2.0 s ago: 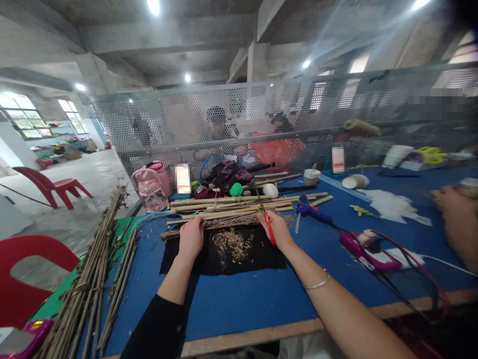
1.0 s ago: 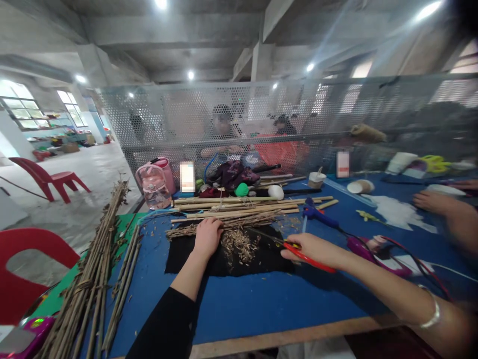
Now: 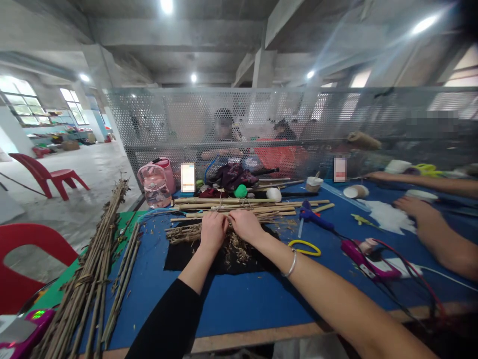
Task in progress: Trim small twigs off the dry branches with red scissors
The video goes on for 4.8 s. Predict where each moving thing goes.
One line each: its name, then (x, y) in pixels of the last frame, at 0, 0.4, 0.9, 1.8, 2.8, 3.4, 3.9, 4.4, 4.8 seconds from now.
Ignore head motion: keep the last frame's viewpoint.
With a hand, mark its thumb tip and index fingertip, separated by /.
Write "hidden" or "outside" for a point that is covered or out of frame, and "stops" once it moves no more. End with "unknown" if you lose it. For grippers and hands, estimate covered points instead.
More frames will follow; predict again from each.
red and yellow handled scissors: (296, 251) (296, 251) (296, 251) (296, 251) (296, 251) (296, 251) (299, 261) (305, 254) (263, 223)
thin dry branch: hidden (220, 205) (223, 204) (197, 208) (218, 229) (222, 234) (224, 235) (230, 242) (237, 240)
left hand: (227, 220)/(226, 222) (217, 208)/(220, 206) (215, 207)/(217, 208) (178, 200)/(177, 195) (214, 208)/(213, 211) (224, 220)/(226, 227) (226, 229)/(225, 237) (233, 228)/(230, 233) (240, 231)/(238, 237)
right hand: (230, 217)/(231, 221) (224, 208)/(219, 209) (237, 214)/(234, 217) (205, 244)/(209, 241) (218, 231)/(216, 237) (269, 244)/(264, 239) (313, 269)/(288, 251) (302, 260)/(291, 235) (248, 226)/(247, 219)

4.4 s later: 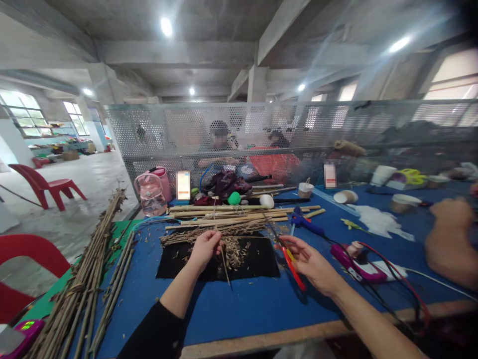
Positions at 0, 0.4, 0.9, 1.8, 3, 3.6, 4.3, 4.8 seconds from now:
red and yellow handled scissors: (288, 255) (248, 227) (252, 225) (243, 247) (242, 250) (244, 242) (242, 248) (242, 247)
thin dry branch: (221, 246) (228, 244) (227, 241) (237, 255) (240, 259) (225, 259) (233, 262) (232, 261)
left hand: (224, 232)/(221, 238) (230, 235)/(229, 242) (229, 233)/(227, 240) (240, 243)/(237, 249) (241, 245)/(238, 251) (226, 238)/(227, 241) (231, 236)/(233, 246) (230, 235)/(232, 244)
right hand: (289, 263)/(279, 239) (238, 230)/(238, 224) (244, 228)/(245, 230) (234, 254)/(236, 243) (236, 255)/(242, 249) (236, 247)/(244, 245) (235, 257)/(239, 245) (235, 256)/(241, 247)

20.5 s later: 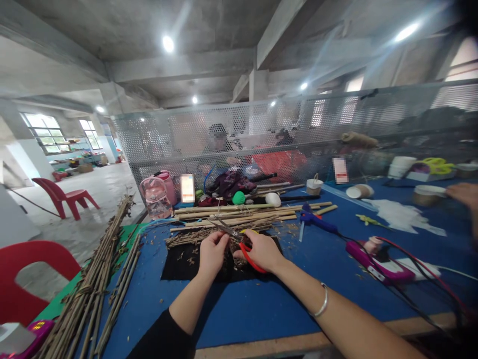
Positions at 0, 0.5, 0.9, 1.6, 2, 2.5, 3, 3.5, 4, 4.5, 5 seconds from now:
left hand: (229, 235)/(231, 235) (228, 233)/(231, 237) (234, 237)/(235, 237) (237, 239)/(236, 244) (238, 242)/(236, 244) (235, 242)/(234, 246) (234, 240)/(234, 241) (235, 241)/(234, 242) (230, 238)/(229, 239) stops

